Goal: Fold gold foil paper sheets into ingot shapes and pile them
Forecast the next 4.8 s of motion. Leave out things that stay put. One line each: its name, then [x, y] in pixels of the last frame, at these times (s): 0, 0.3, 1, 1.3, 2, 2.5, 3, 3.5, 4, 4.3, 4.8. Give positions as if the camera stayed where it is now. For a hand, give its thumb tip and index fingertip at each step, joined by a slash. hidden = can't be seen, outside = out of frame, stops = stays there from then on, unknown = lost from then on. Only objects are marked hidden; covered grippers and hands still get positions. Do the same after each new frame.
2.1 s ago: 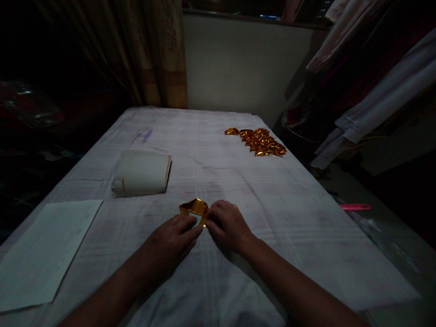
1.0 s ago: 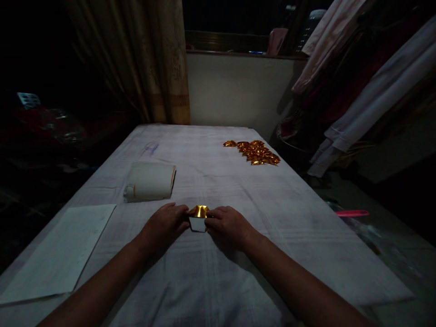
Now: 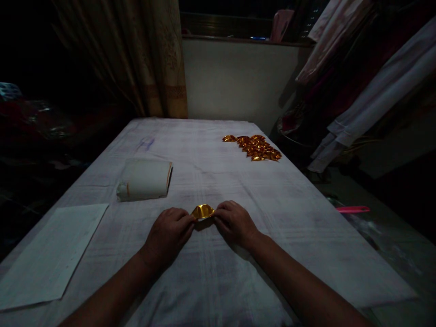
left hand: [191, 222]/[193, 223] [191, 216]/[189, 218] [192, 213]/[189, 217] [191, 212]/[188, 217] [187, 216]/[186, 219] [182, 211]/[180, 216] [205, 234]/[206, 210] [204, 234]/[201, 207] [199, 225]/[200, 206] [194, 223]/[199, 206] [193, 220]/[198, 204]
right hand: [216, 217]/[211, 217] [215, 211]/[213, 211] [215, 213]/[216, 212] [215, 212]/[216, 212] [216, 210]/[215, 210] [215, 210]/[214, 210] [219, 210]/[216, 211] [201, 226]/[200, 205] [210, 221]/[210, 203] [201, 233]/[198, 209] [204, 228]/[202, 207]

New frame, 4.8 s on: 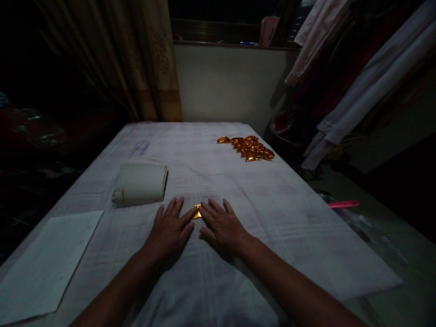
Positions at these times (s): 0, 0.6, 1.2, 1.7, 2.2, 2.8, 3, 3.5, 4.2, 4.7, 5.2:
gold foil paper ingot: [198, 211] [200, 211] [200, 211] [203, 212] [201, 211] [202, 212] [203, 209] [201, 191] [201, 195] [200, 193] [200, 198]
left hand: [190, 223]/[195, 207] [193, 215]/[194, 215] [191, 212]/[192, 206] [193, 225]/[198, 211] [193, 233]/[197, 217] [192, 213]/[188, 213] [192, 213]/[189, 215] [193, 191]/[193, 191] [190, 195]/[190, 192] [188, 194]/[189, 194] [189, 195]/[190, 198]
right hand: [201, 231]/[199, 210] [208, 217]/[205, 212] [212, 204]/[211, 205] [206, 224]/[206, 204] [208, 222]/[209, 203] [212, 217]/[209, 203] [216, 208]/[211, 203] [213, 192]/[206, 192] [212, 195]/[209, 196] [212, 196]/[209, 201] [212, 198]/[208, 202]

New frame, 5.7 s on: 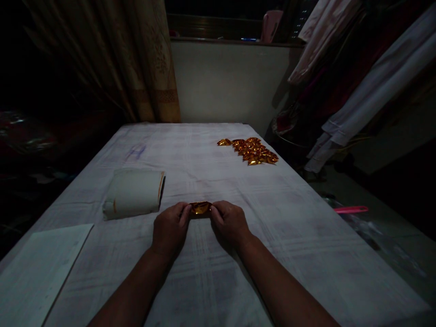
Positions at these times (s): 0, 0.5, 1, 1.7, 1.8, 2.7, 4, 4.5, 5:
gold foil paper ingot: [200, 208] [197, 209] [200, 205] [216, 165] [220, 155] [223, 144] stops
gold foil sheet with pale backing: [136, 192] [136, 192] [136, 192] [136, 192] [136, 192] [136, 192] [132, 186] [185, 191] [194, 197]
left hand: [187, 206]/[189, 209] [187, 205]/[188, 209] [189, 205]/[189, 204] [174, 196]/[176, 198] [173, 196]/[177, 199] [174, 195]/[178, 203] [135, 200]/[136, 189] [174, 211]/[179, 194] [172, 212]/[149, 191]
right hand: [212, 208]/[208, 213] [210, 209]/[207, 215] [214, 208]/[212, 210] [230, 168]/[228, 169] [234, 158]/[232, 159] [231, 148]/[230, 148] [190, 211]/[184, 207] [202, 199]/[205, 183] [213, 211]/[205, 212]

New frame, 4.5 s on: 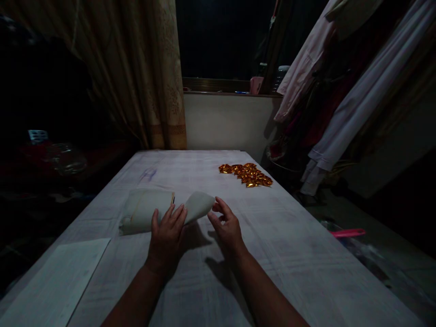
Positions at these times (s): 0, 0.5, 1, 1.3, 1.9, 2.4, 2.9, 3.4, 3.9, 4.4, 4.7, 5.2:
gold foil sheet with pale backing: [194, 207] [203, 211] [207, 234] [207, 234] [203, 212] [205, 221] [204, 230] [206, 243] [203, 236] [203, 240] [204, 242] [207, 244]
left hand: [185, 224]/[189, 209] [183, 225]/[169, 205] [179, 223]/[179, 208] [186, 228]/[189, 217] [186, 221]/[183, 211] [183, 220]/[184, 216] [181, 221]/[184, 221] [200, 244]/[207, 238] [189, 227]/[196, 220] [194, 237]/[193, 225] [195, 239]/[195, 224] [196, 235]/[192, 234]
right hand: [208, 214]/[211, 201] [219, 222]/[212, 223] [227, 236]/[217, 235] [224, 212]/[220, 206] [228, 203]/[224, 204] [229, 208]/[226, 208] [229, 227]/[225, 228] [229, 247]/[224, 252] [214, 224]/[211, 227] [212, 227]/[212, 224] [214, 230]/[212, 228] [218, 230]/[214, 221]

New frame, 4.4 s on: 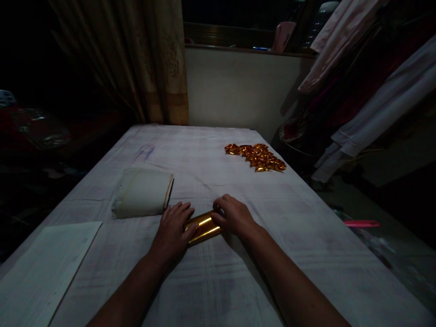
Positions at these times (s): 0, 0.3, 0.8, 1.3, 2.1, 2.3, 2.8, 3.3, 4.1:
left hand: [194, 223]/[194, 210] [196, 225]/[195, 209] [197, 223]/[193, 222] [194, 219]/[190, 222] [192, 216]/[189, 222] [192, 216]/[188, 222] [192, 216]/[188, 223] [192, 216]/[189, 221] [193, 216]/[195, 218]
right hand: [215, 214]/[214, 210] [217, 218]/[215, 215] [221, 220]/[217, 209] [221, 216]/[219, 213] [223, 217]/[222, 217] [223, 217]/[223, 218] [222, 216]/[220, 219] [223, 216]/[221, 219] [220, 221]/[214, 222]

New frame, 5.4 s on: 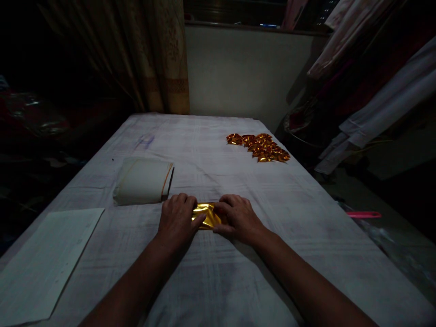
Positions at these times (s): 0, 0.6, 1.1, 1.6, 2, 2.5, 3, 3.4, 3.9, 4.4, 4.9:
gold foil sheet with pale backing: [206, 215] [210, 215] [209, 215] [208, 214] [207, 216] [205, 216] [206, 215] [208, 215] [209, 213] [212, 222] [218, 222]
left hand: [201, 215]/[195, 209] [202, 214]/[194, 209] [202, 212]/[197, 209] [210, 220]/[202, 207] [199, 223]/[197, 206] [186, 223]/[190, 209] [194, 226]/[202, 213] [193, 223]/[200, 209] [194, 223]/[199, 210] [200, 233]/[204, 216] [210, 230]/[217, 213]
right hand: [213, 229]/[211, 208] [226, 215]/[216, 203] [216, 213]/[212, 213] [216, 214]/[212, 213] [215, 213]/[212, 214] [215, 213]/[211, 214] [216, 213]/[210, 209] [193, 247]/[198, 214] [227, 227]/[231, 204] [220, 231]/[218, 210] [224, 230]/[222, 209]

